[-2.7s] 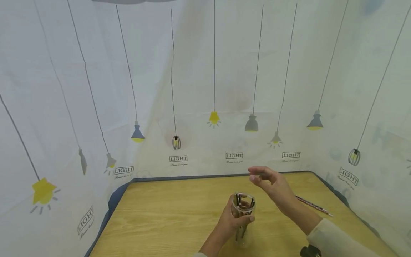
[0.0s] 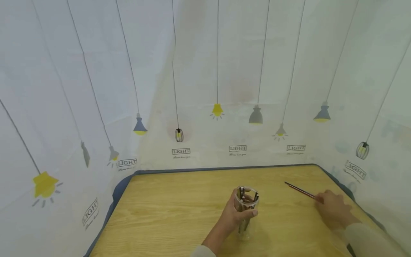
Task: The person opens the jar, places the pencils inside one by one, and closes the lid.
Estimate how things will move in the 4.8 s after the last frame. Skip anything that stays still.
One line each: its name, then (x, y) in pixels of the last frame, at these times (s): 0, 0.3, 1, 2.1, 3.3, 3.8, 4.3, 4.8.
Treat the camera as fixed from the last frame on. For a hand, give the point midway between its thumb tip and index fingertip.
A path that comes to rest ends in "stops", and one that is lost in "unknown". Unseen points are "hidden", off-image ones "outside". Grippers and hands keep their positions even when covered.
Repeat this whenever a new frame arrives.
red pencil: (306, 194) (306, 194) (304, 194) (308, 197) (301, 177) (297, 175) (297, 166) (295, 165)
right hand: (310, 197) (310, 197) (308, 197) (306, 197) (298, 183) (293, 181) (287, 176) (283, 173)

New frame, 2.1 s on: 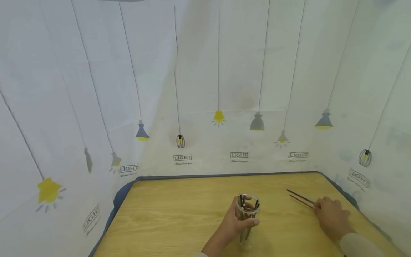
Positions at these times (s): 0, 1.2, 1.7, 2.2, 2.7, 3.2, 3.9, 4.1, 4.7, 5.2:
red pencil: (308, 205) (300, 188) (295, 184) (289, 180) (286, 179) (281, 177) (277, 177) (276, 177) (272, 177) (268, 176)
right hand: (309, 205) (301, 190) (295, 188) (289, 183) (284, 180) (280, 178) (275, 178) (274, 178) (270, 177) (266, 176)

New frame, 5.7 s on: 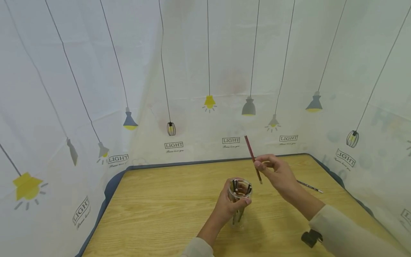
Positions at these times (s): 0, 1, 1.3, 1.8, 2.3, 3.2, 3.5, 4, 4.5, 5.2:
red pencil: (254, 160) (245, 159) (243, 162) hidden hidden hidden hidden hidden hidden hidden
black pencil: (304, 183) (304, 183) (304, 183) (304, 183) (304, 183) (304, 183) (304, 183) (304, 183) (304, 183) (286, 178)
right hand: (252, 161) (243, 161) (241, 163) (243, 159) (246, 159) (255, 161) (263, 163) (281, 167) (302, 177) (301, 184)

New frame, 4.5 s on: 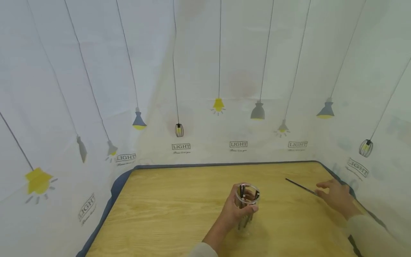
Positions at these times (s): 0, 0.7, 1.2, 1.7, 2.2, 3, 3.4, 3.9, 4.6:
black pencil: (305, 188) (306, 186) (306, 187) (303, 187) (294, 184) (295, 179) (288, 177) (281, 175) (270, 166)
right hand: (311, 184) (310, 191) (310, 194) (307, 190) (297, 184) (285, 177) (278, 173) (272, 171) (260, 168)

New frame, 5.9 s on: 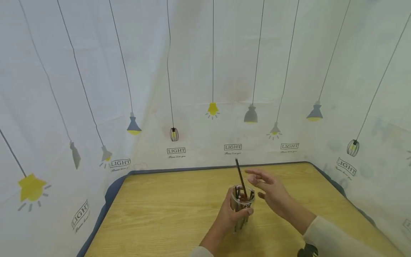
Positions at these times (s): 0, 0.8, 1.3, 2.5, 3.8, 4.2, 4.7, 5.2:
right hand: (246, 172) (261, 168) (272, 165) unknown

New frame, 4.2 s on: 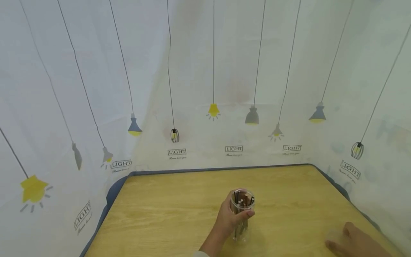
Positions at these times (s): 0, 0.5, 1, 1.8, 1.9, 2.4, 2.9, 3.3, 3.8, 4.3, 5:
translucent round jar lid: (335, 236) (334, 236) (336, 233) (332, 218) (330, 215) (324, 208) (316, 200) (302, 192) (282, 184) (270, 182) (249, 185)
right hand: (331, 237) (331, 236) (331, 232) (326, 211) (324, 209) (318, 203) (312, 197) (298, 189) (279, 183) (268, 181) (249, 184)

